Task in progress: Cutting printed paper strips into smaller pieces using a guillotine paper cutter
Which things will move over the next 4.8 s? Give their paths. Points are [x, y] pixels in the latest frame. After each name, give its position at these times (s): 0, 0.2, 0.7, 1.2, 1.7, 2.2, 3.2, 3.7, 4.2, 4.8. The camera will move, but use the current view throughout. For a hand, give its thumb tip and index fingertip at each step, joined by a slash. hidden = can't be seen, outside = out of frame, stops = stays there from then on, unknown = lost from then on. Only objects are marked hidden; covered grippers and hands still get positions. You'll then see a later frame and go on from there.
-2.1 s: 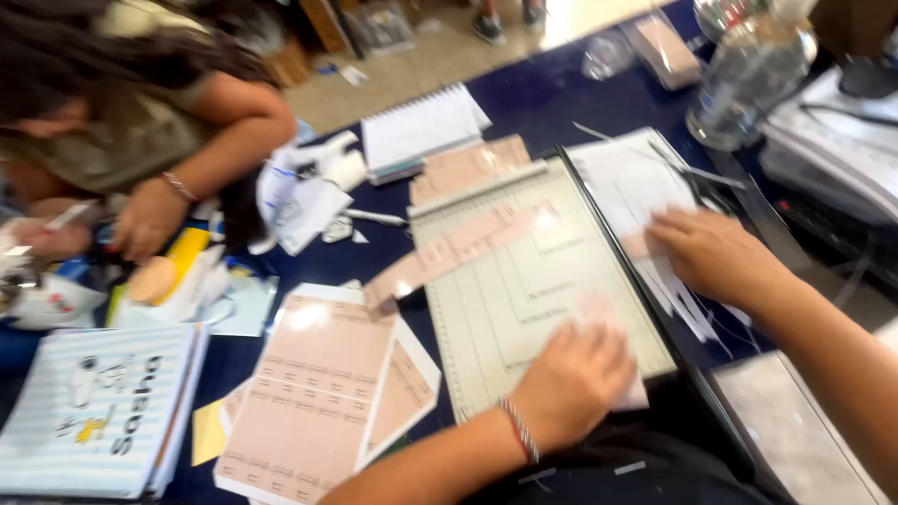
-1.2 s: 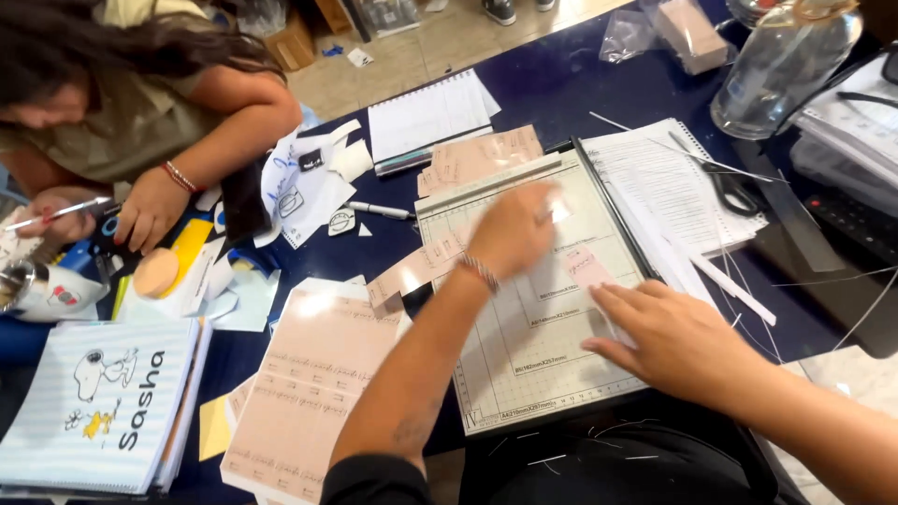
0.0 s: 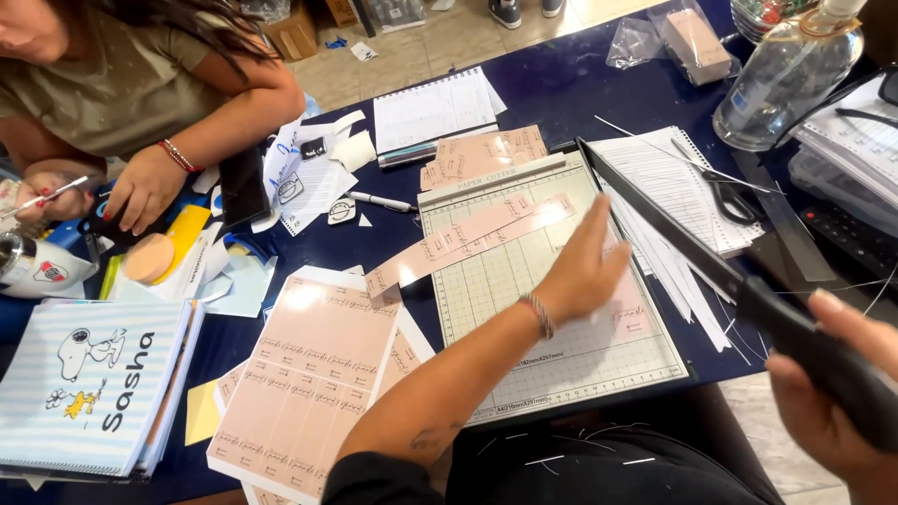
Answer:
black paper cutter blade arm: [737, 288] [745, 280] [738, 276] [746, 277] [749, 282] [747, 285] [696, 329] stops
short pink printed label: [626, 297] [627, 304] [616, 290] [621, 310] [621, 310] [625, 290] [635, 266] stops
left hand: [632, 243]/[607, 195] [632, 201]/[654, 192] [628, 301]/[638, 288] [657, 216]/[675, 238] [638, 378]/[611, 378] [621, 320]/[619, 262] [640, 302]/[620, 238] stops
right hand: [780, 365]/[829, 298] [794, 342]/[840, 272] [784, 339]/[829, 276] [784, 328]/[830, 269] [776, 330]/[821, 271] [770, 340]/[814, 295] [728, 406]/[757, 399] stops

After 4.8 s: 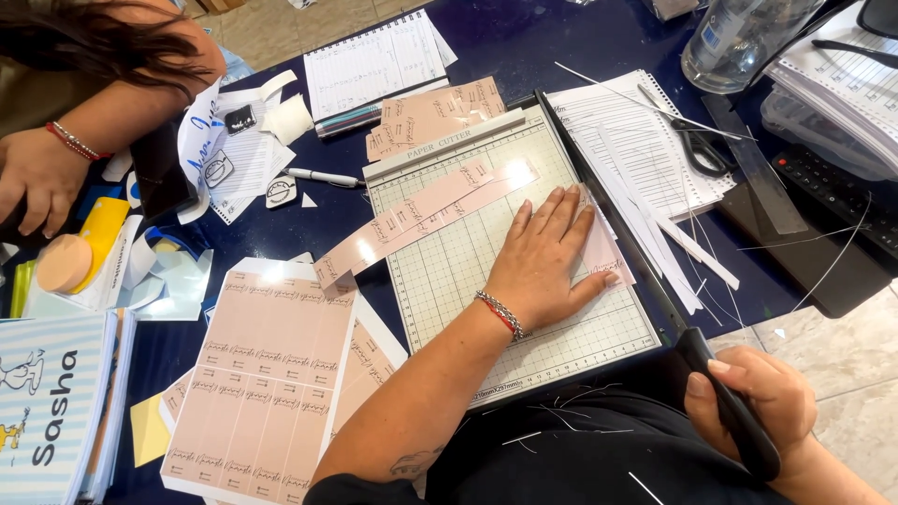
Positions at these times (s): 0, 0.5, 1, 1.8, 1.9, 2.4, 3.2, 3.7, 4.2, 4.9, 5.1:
black paper cutter blade arm: [669, 311] [667, 312] [660, 315] [693, 264] [705, 262] [709, 247] [721, 247] [714, 241] [684, 279] [669, 305] [666, 304]
short pink printed label: [601, 242] [599, 243] [597, 250] [539, 336] [536, 340] [538, 315] [562, 354] [562, 354] [595, 262] [590, 244] [590, 243]
right hand: [699, 379]/[727, 367] [697, 377]/[716, 373] [687, 378]/[702, 368] [738, 306]/[764, 288] [744, 294]/[765, 268] [741, 273]/[764, 251] [754, 261]/[778, 249] [745, 260]/[772, 247] [715, 340]/[718, 315] [695, 367]/[704, 343] [693, 368]/[702, 347]

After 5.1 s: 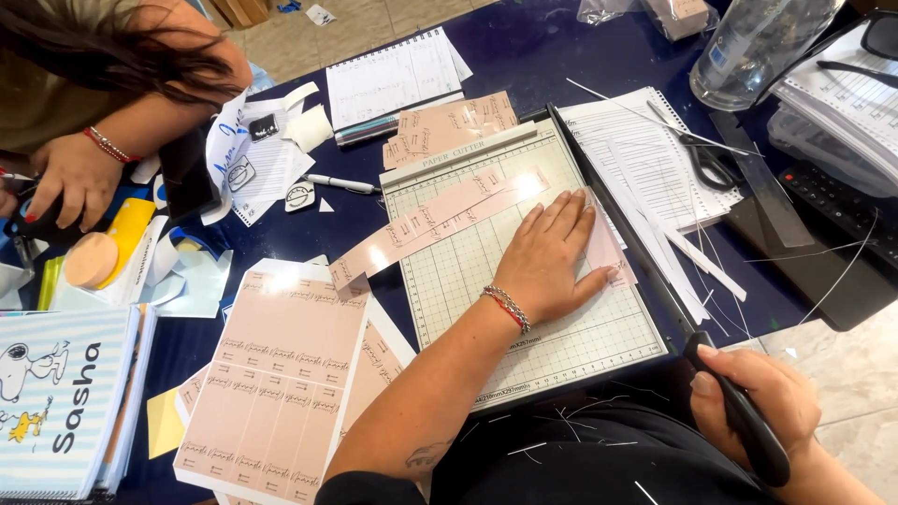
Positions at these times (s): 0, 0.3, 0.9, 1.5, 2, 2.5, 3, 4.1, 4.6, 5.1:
black paper cutter blade arm: [678, 311] [677, 313] [677, 312] [663, 317] [658, 318] [681, 307] [679, 302] [674, 318] [666, 317] [664, 318]
short pink printed label: [605, 244] [605, 244] [603, 243] [601, 243] [607, 244] [608, 259] [604, 369] [572, 282] [566, 275] [564, 273]
left hand: [615, 269]/[594, 206] [617, 269]/[593, 205] [616, 269]/[594, 207] [618, 272]/[594, 208] [615, 272]/[594, 208] [577, 249]/[590, 203] [604, 360]/[587, 374] [641, 351]/[614, 268] stops
right hand: [705, 375]/[714, 354] [705, 374]/[715, 353] [707, 374]/[719, 354] [693, 384]/[706, 367] [681, 386]/[693, 368] [705, 367]/[711, 346] [705, 366]/[715, 340] [700, 379]/[702, 351] [694, 385]/[701, 358] [693, 388]/[700, 360]

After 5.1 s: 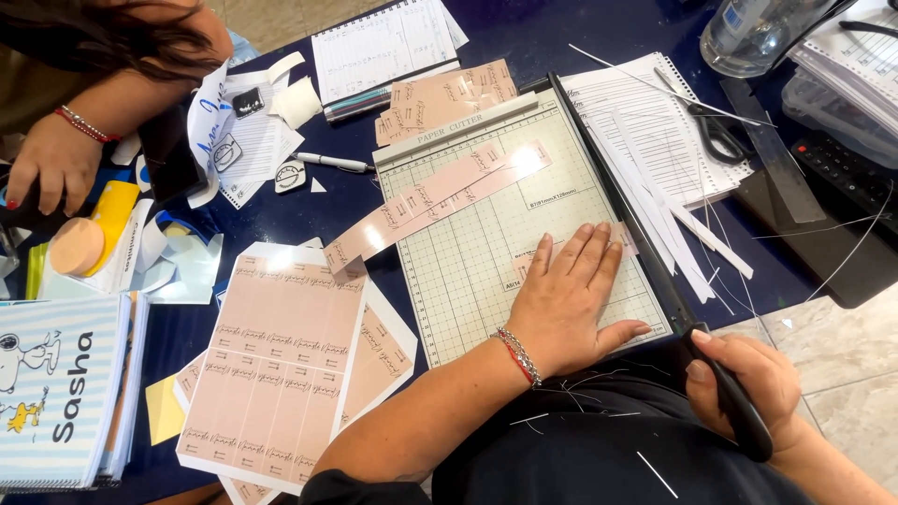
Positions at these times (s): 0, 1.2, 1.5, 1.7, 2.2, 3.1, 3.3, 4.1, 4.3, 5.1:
black paper cutter blade arm: [671, 295] [674, 292] [672, 290] [671, 294] [716, 257] [733, 227] [733, 234] [694, 279] [689, 280] [680, 288]
short pink printed label: [575, 255] [467, 94] hidden hidden hidden hidden hidden hidden hidden hidden
long pink printed paper strip: [415, 201] [415, 201] [415, 201] [409, 214] [539, 283] [508, 272] [572, 266] [617, 204] stops
left hand: [647, 329]/[618, 241] [464, 96]/[469, 83] [427, 191]/[377, 182] [403, 220]/[382, 198] [482, 254]/[499, 234] [640, 216]/[660, 199] [550, 256]/[570, 240] [637, 281]/[602, 207] stops
right hand: [699, 364]/[706, 337] [693, 354]/[700, 334] [691, 356]/[699, 336] [687, 359]/[697, 337] [747, 305]/[774, 272] [782, 262]/[791, 234] [769, 267]/[781, 239] [723, 345]/[735, 314] [721, 353]/[731, 328] [711, 357]/[723, 333]

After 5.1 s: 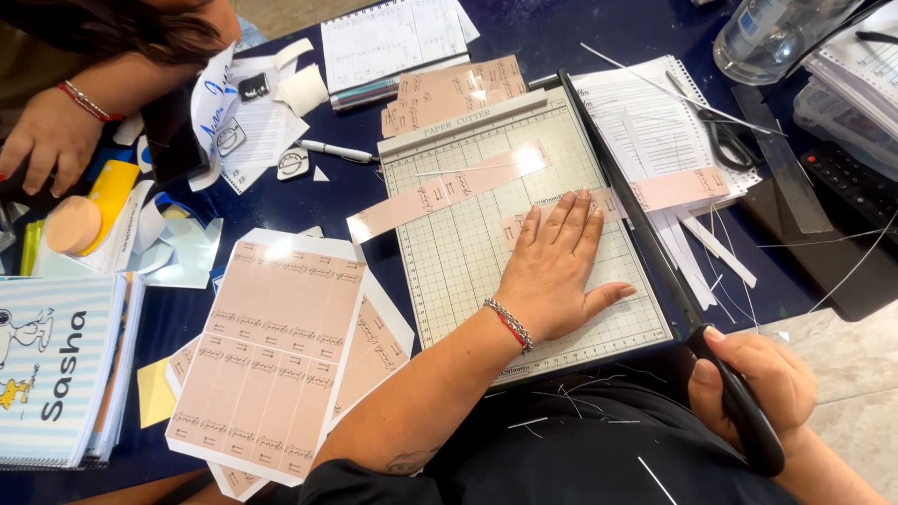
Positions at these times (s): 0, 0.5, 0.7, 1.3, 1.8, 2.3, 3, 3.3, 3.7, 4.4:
black paper cutter blade arm: [679, 292] [675, 294] [675, 295] [673, 298] [681, 297] [679, 298] [665, 309] stops
long pink printed paper strip: [617, 205] [614, 205] [614, 206] [615, 207] [620, 204] [602, 209] [575, 217] [564, 223] [580, 370] [425, 191]
short pink printed label: hidden hidden hidden hidden hidden hidden [686, 199] [668, 204] [691, 191] [450, 199]
right hand: [707, 362]/[720, 339] [704, 361]/[717, 340] [703, 362]/[718, 339] [702, 365]/[716, 345] [709, 362]/[719, 339] [706, 359]/[717, 340] [734, 293]/[725, 267] [693, 206]/[669, 175] [721, 179]/[712, 167] [489, 190]/[475, 185]

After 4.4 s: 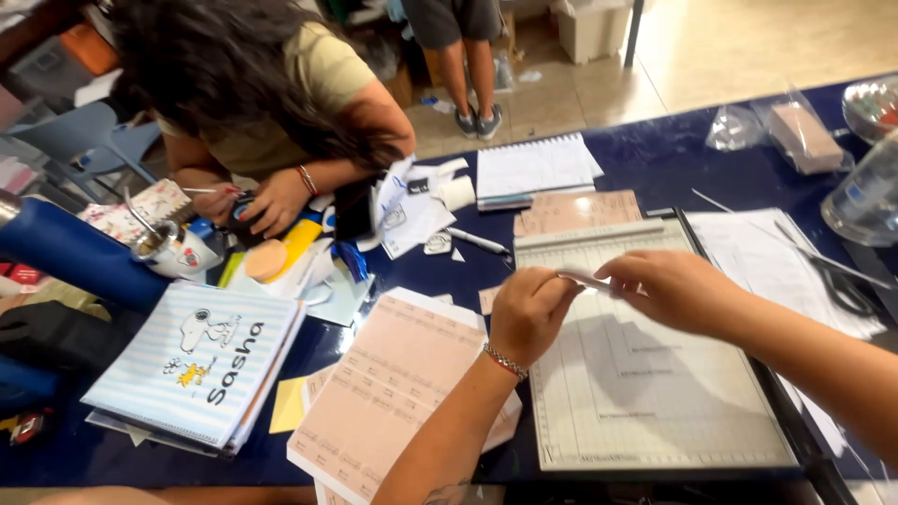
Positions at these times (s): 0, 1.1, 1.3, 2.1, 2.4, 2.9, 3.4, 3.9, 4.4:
black paper cutter blade arm: [779, 400] [779, 400] [779, 400] [791, 428] [836, 407] [832, 413] [811, 418] stops
long pink printed paper strip: [488, 300] [628, 345] [646, 336] [661, 367] [660, 369] [757, 331] [754, 327] stops
left hand: [583, 284]/[568, 285] [546, 350]/[550, 349] [553, 358]/[558, 363] [640, 436]/[619, 373] [642, 439]/[621, 379] [766, 414]/[732, 337] stops
right hand: [619, 289]/[605, 284] [711, 315]/[691, 311] [720, 281]/[710, 275] outside/[825, 453] [857, 497]/outside [853, 475]/[870, 452] [840, 483]/[859, 475] [834, 486]/[854, 477] [835, 487]/[851, 479]

